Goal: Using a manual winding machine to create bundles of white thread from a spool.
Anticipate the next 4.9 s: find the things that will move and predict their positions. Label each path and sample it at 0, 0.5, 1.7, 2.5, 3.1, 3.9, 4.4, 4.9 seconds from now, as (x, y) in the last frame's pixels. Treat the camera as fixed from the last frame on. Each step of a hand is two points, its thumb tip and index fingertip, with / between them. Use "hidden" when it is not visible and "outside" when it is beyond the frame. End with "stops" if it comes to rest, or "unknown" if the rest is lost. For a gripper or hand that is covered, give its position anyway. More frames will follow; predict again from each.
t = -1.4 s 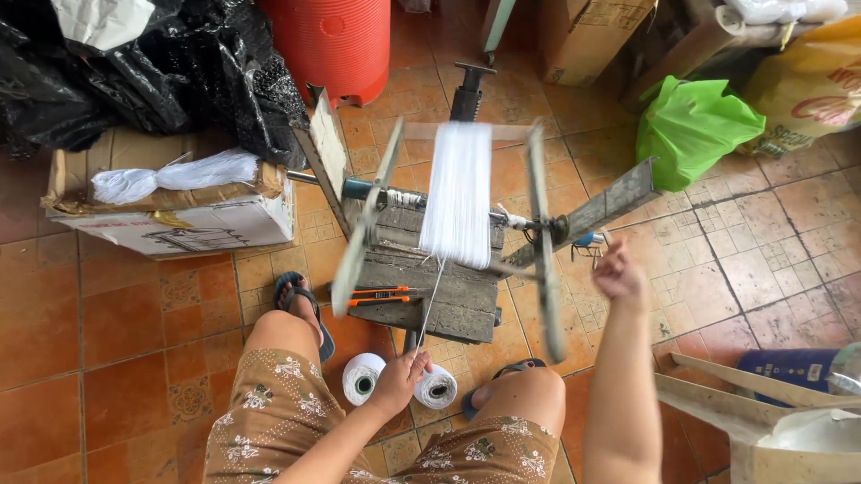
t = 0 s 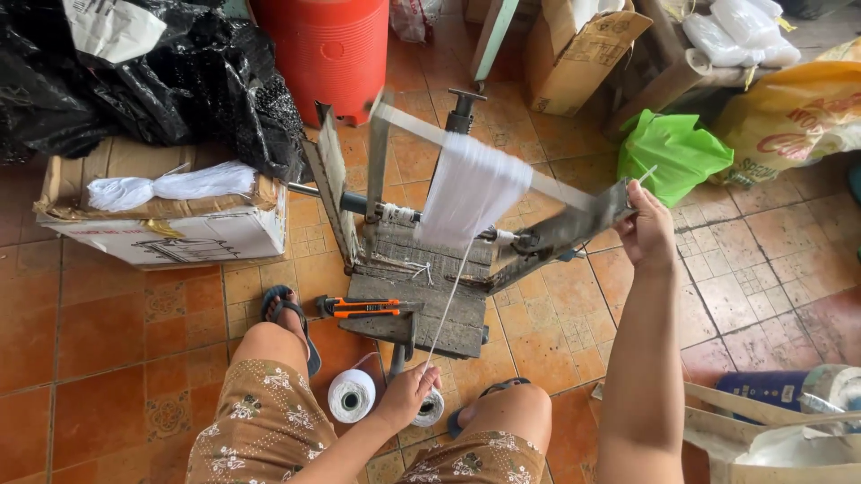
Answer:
hand-cranked metal winding reel with white skein: (468, 215) (446, 247) (453, 223) (451, 227) (450, 229) (444, 248) (446, 214) (465, 192)
white thread strand: (447, 309) hidden (461, 320) (454, 312) (456, 304) (453, 315) (452, 321) (444, 305)
left hand: (437, 367)/(434, 389) (442, 379)/(439, 399) (450, 374)/(447, 393) (444, 370)/(441, 390) (444, 367)/(442, 386) (443, 367)/(441, 384) (444, 368)/(443, 387) (436, 362)/(436, 368)
right hand: (632, 188)/(626, 202) (660, 273)/(645, 277) (584, 256)/(594, 260) (603, 266)/(592, 271) (578, 254)/(572, 256) (619, 284)/(605, 290) (593, 236)/(579, 235) (609, 218)/(606, 225)

